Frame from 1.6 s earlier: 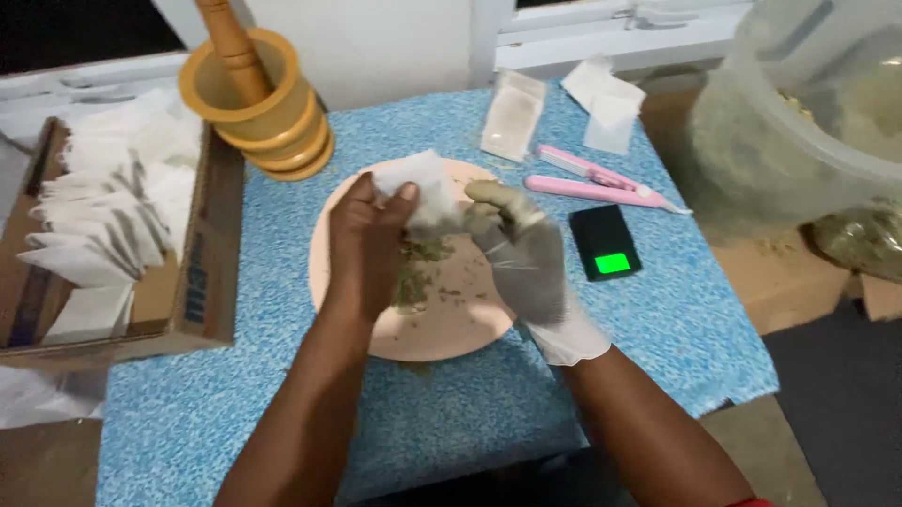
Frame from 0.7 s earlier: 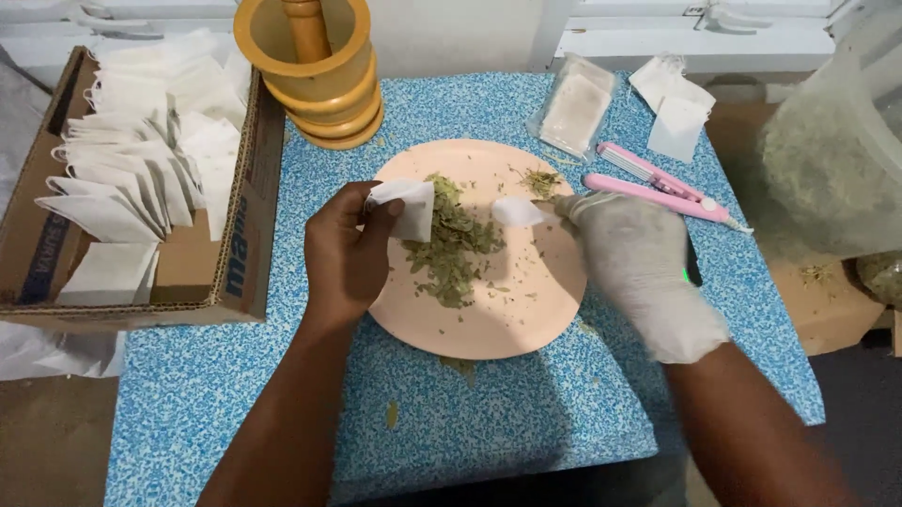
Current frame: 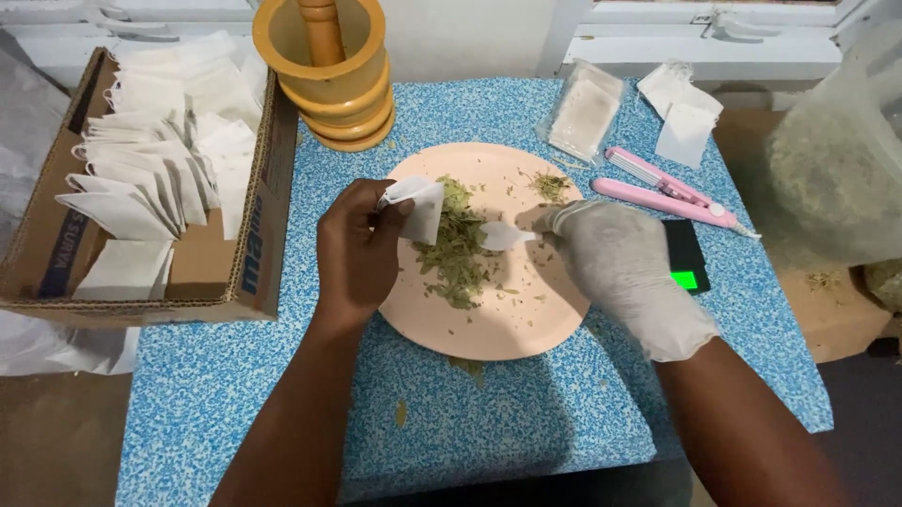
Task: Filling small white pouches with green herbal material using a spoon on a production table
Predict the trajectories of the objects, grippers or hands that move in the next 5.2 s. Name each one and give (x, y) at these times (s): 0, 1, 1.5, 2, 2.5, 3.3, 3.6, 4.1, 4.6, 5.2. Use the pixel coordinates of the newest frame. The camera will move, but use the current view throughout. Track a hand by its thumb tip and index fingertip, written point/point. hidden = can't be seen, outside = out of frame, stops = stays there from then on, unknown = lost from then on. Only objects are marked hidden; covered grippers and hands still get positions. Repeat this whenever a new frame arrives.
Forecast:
small white pouch: (420, 208) (427, 217) (439, 229) (453, 243) (454, 237) (426, 203) (435, 209) (456, 213) (464, 212) (471, 216)
white plastic spoon: (521, 235) (541, 239) (544, 218) (517, 200) (501, 200) (520, 232) (513, 237) (608, 256) stops
left hand: (394, 197)/(405, 195) (405, 210)/(400, 187) (417, 214)/(415, 185) (429, 225)/(435, 188) (433, 228)/(438, 192) (397, 202)/(378, 159) (415, 205)/(404, 173) (428, 209)/(421, 194) (420, 208)/(436, 189) (429, 212)/(427, 197)
right hand: (550, 238)/(552, 236) (567, 244)/(556, 234) (581, 222)/(563, 210) (558, 204)/(544, 189) (543, 187)/(559, 192) (553, 251)/(545, 233) (523, 244)/(521, 230) (463, 230)/(468, 221) (480, 223)/(480, 215) (475, 225)/(482, 216)

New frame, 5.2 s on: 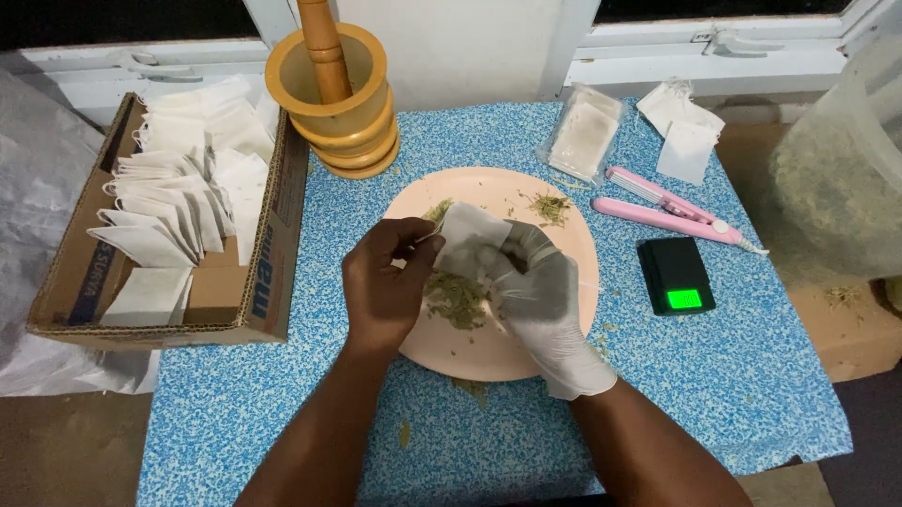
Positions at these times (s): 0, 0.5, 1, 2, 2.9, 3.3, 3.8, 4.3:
small white pouch: (469, 238) (469, 235) (466, 233) (451, 255) (441, 246) (448, 241) (571, 217) (687, 240)
left hand: (428, 235)/(426, 221) (445, 246)/(454, 239) (464, 258)/(472, 249) (440, 254)/(434, 221) (438, 245)/(426, 220) (431, 240)/(424, 214) (440, 241)/(443, 220) (449, 252)/(454, 230)
right hand: (472, 247)/(481, 238) (465, 251)/(473, 235) (463, 253)/(471, 231) (444, 260)/(454, 238) (445, 269)/(461, 224) (464, 267)/(480, 221) (579, 250)/(603, 199) (710, 268)/(731, 224)

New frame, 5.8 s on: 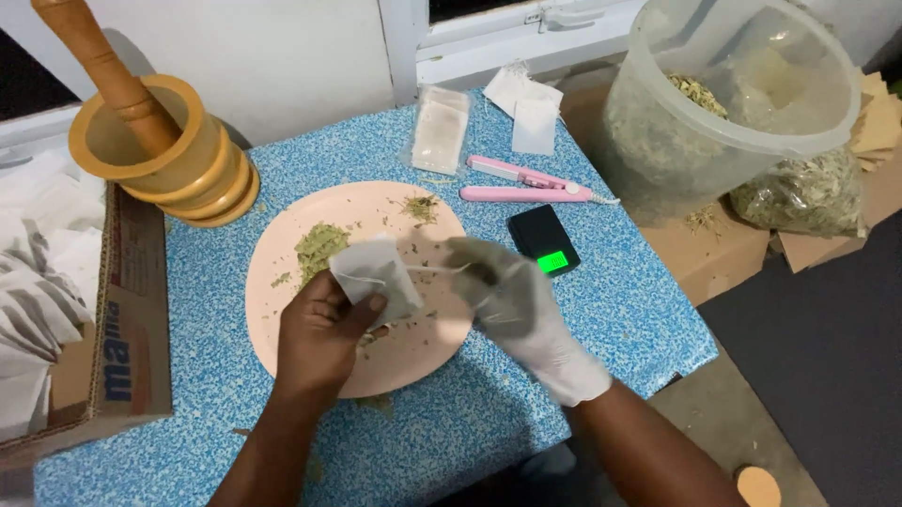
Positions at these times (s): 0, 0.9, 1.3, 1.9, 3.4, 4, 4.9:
small white pouch: (378, 279) (368, 275) (375, 280) (383, 282) (544, 220) stops
right hand: (450, 284)/(442, 257) (597, 257)/(569, 256) (545, 269)/(541, 250) (407, 290)/(408, 265) (581, 213)/(580, 198) stops

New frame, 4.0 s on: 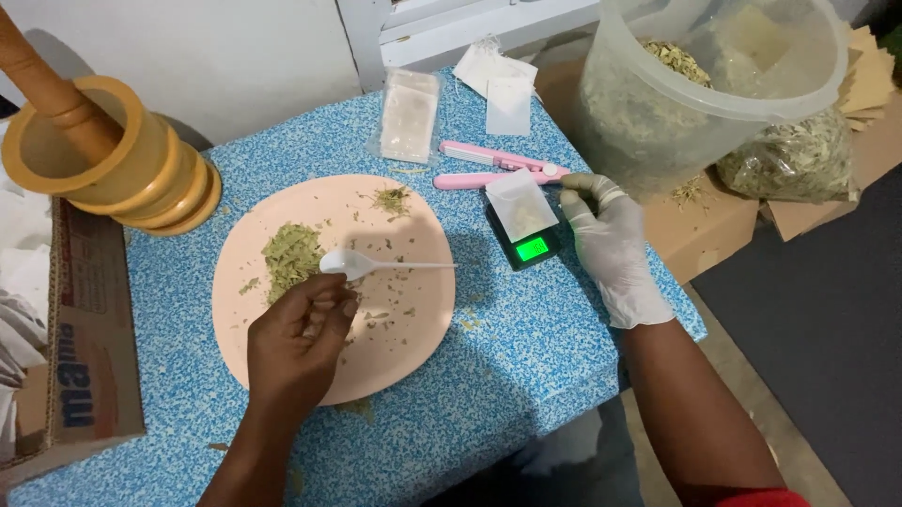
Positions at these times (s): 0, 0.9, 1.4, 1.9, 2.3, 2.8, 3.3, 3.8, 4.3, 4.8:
small white pouch: (520, 204) (520, 204) (520, 204) (520, 204) (518, 205) (523, 200) (426, 210) (272, 263) (206, 271) (214, 268)
white plastic spoon: (378, 265) (378, 265) (378, 265) (378, 265) (378, 265) (378, 265) (378, 265) (369, 264) (363, 264) (361, 228)
left hand: (348, 306)/(341, 277) (347, 307)/(343, 279) (348, 306)/(344, 279) (350, 305)/(346, 278) (347, 307)/(343, 281) (345, 305)/(339, 277) (338, 303)/(329, 266) (247, 270)/(246, 255) (172, 264)/(178, 262) (179, 269)/(200, 263)
right hand: (563, 194)/(562, 180) (564, 194)/(562, 181) (564, 193)/(561, 181) (562, 196)/(561, 184) (545, 200)/(549, 185) (544, 195)/(544, 176) (454, 211)/(460, 184) (294, 269)/(298, 236) (393, 272)/(393, 258) (411, 192)/(411, 204)

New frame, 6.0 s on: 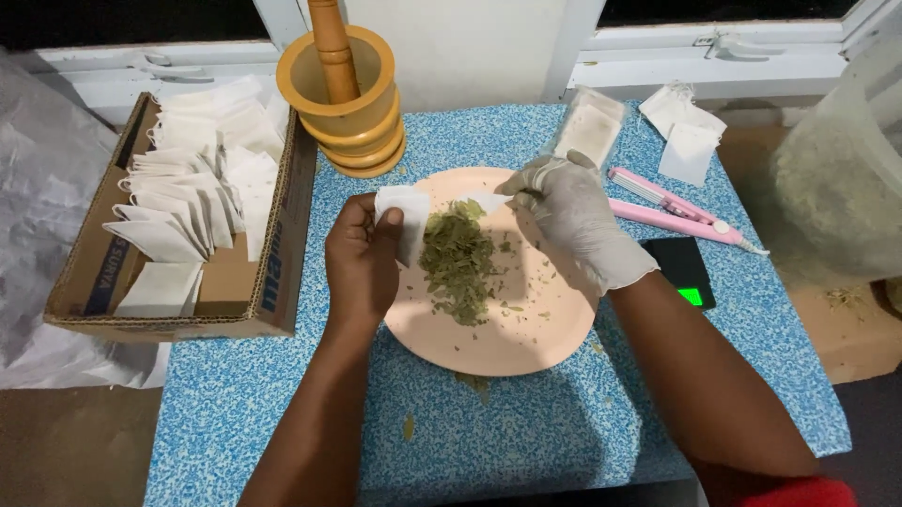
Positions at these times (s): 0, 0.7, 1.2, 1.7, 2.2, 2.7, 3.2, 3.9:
small white pouch: (404, 221) (443, 240) (450, 249) (435, 231) (422, 228) stops
white plastic spoon: (498, 200) (507, 193) (480, 207) (497, 189) (512, 171) (497, 197) (498, 212) (511, 222)
left hand: (394, 211)/(399, 204) (421, 224)/(440, 225) (426, 223)/(449, 217) (459, 267)/(431, 182) (429, 228)/(426, 206) (415, 218)/(421, 210) (408, 217)/(410, 214) (407, 219)/(412, 219)
right hand: (513, 203)/(503, 195) (518, 190)/(504, 186) (522, 186)/(499, 190) (516, 181)/(516, 207) (560, 175)/(536, 159) (536, 196)/(540, 198) (523, 209)/(511, 203) (548, 219)/(548, 214)

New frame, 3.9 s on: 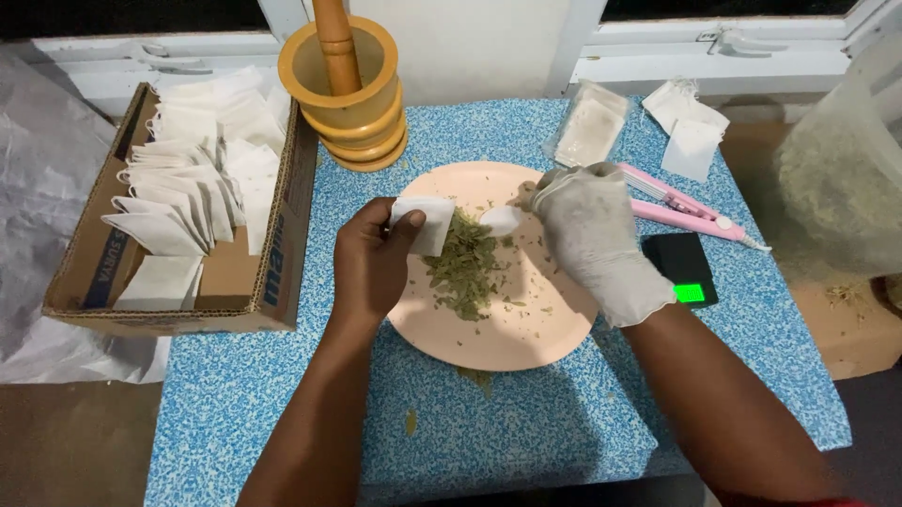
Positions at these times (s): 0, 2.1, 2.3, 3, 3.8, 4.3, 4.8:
small white pouch: (424, 224) (454, 224) (452, 228) (455, 226) (486, 236) (487, 233) (501, 227)
white plastic spoon: (512, 217) hidden hidden (498, 231) hidden hidden hidden
left hand: (408, 213)/(413, 214) (456, 231)/(462, 210) (465, 252)/(458, 189) (457, 235)/(448, 186) (453, 231)/(453, 219) (460, 235)/(463, 227) (474, 247)/(486, 238)
right hand: (549, 214)/(549, 209) (512, 170)/(522, 192) (510, 171)/(521, 197) (500, 240)/(494, 226) (483, 249)/(485, 241) (483, 239)/(483, 232) (501, 244)/(497, 241)

